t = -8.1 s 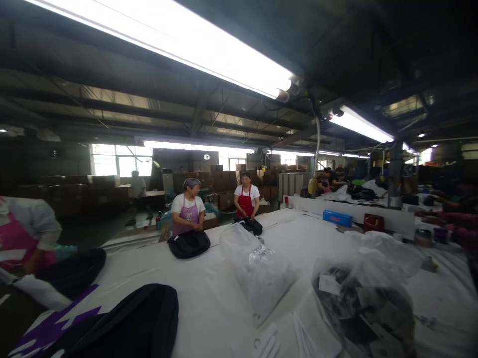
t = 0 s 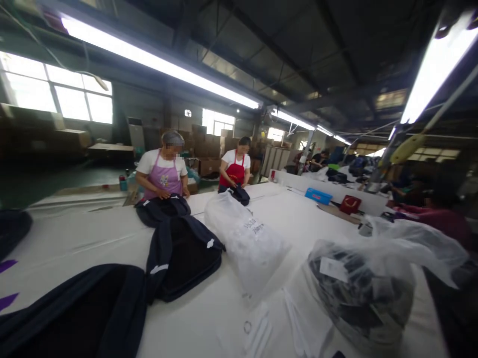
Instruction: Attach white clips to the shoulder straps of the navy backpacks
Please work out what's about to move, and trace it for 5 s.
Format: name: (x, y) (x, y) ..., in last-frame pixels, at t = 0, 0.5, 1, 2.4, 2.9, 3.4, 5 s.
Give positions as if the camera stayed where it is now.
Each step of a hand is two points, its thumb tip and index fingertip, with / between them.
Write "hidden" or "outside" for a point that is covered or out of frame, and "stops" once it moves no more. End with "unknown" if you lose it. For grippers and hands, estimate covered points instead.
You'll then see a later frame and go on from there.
navy backpack with black back panel: (82, 316) (82, 316) outside outside outside stops

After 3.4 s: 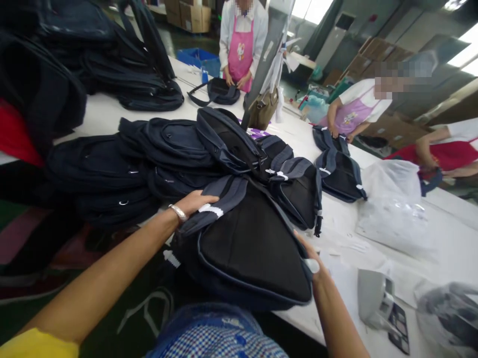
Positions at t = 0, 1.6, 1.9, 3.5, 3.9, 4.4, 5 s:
navy backpack with black back panel: (246, 242) (279, 182) (354, 174) (353, 163) stops
navy backpack with black back panel: (203, 283) (203, 283) (203, 283) (229, 250) (226, 249) (230, 251) (228, 246)
white plastic strap clip: hidden hidden (357, 211) (357, 211) (258, 286) (252, 284) (254, 287)
right hand: (291, 234)/(280, 238) (452, 279)/(461, 246) outside (271, 253)/(268, 247) (259, 303)/(260, 284) (259, 286)/(257, 272) (258, 283)/(251, 277)

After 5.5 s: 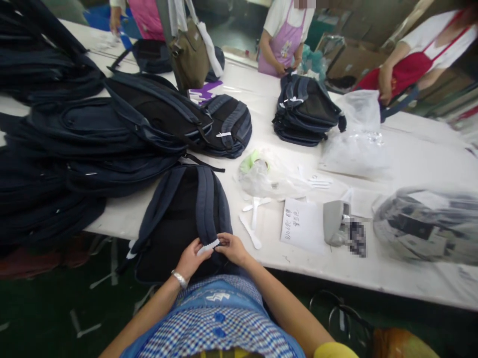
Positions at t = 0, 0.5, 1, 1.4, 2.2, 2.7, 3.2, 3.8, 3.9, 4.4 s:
navy backpack with black back panel: (184, 221) (183, 222) (179, 226) (176, 229) (173, 227) (184, 221) (186, 223) (184, 226) stops
white plastic strap clip: (208, 247) (211, 244) (211, 248) (208, 251) (247, 227) (230, 251) (238, 232) (236, 226) (235, 227) (225, 235)
left hand: (215, 249)/(210, 239) (209, 247)/(205, 247) (205, 246)/(205, 246) (203, 248)/(203, 249) (211, 245)/(208, 240) (213, 243)/(209, 239) (216, 244)/(212, 240) (213, 245)/(209, 240) (211, 244)/(209, 240) (215, 245)/(213, 238)
right hand: (216, 250)/(214, 239) (218, 248)/(220, 237) (220, 246)/(217, 236) (212, 251)/(212, 253) (241, 227)/(241, 230) (217, 249)/(221, 246) (244, 203)/(234, 207) (239, 230)/(231, 230) (238, 231)/(232, 231) (225, 235)/(225, 239)

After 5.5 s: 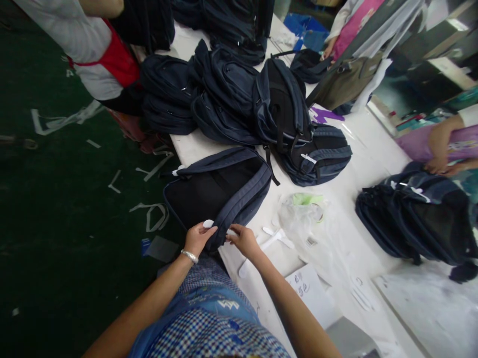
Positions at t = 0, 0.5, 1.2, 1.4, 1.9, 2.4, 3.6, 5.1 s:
white plastic strap clip: (178, 171) (178, 171) (178, 171) (178, 171) (178, 171) (178, 171) (178, 171) (193, 195)
left hand: (218, 228)/(214, 223) (217, 227)/(214, 224) (211, 230)/(212, 225) (212, 232)/(214, 228) (210, 230)/(211, 225) (213, 229)/(210, 223) (209, 225)/(208, 221) (186, 193)/(187, 192)
right hand: (227, 235)/(225, 230) (228, 235)/(217, 231) (215, 228)/(216, 229) (215, 229)/(216, 230) (214, 229)/(217, 227) (215, 233)/(211, 232) (221, 231)/(214, 229) (187, 201)/(191, 198)

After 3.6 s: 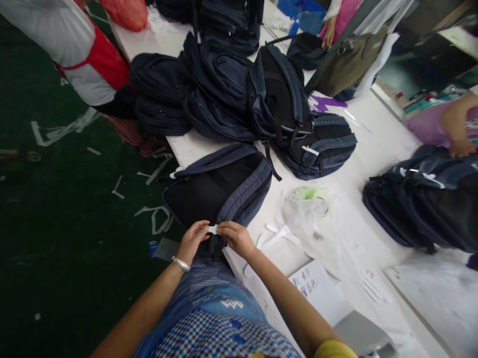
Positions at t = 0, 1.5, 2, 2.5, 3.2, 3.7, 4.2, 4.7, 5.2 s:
white plastic strap clip: (214, 230) (226, 231) stops
white plastic strap clip: (176, 173) (190, 195) (194, 199) (198, 203) (192, 215) (179, 201) (180, 207) stops
left hand: (209, 227)/(209, 222) (184, 196)/(185, 194) unknown
right hand: (223, 232)/(216, 231) (186, 204)/(190, 201) unknown

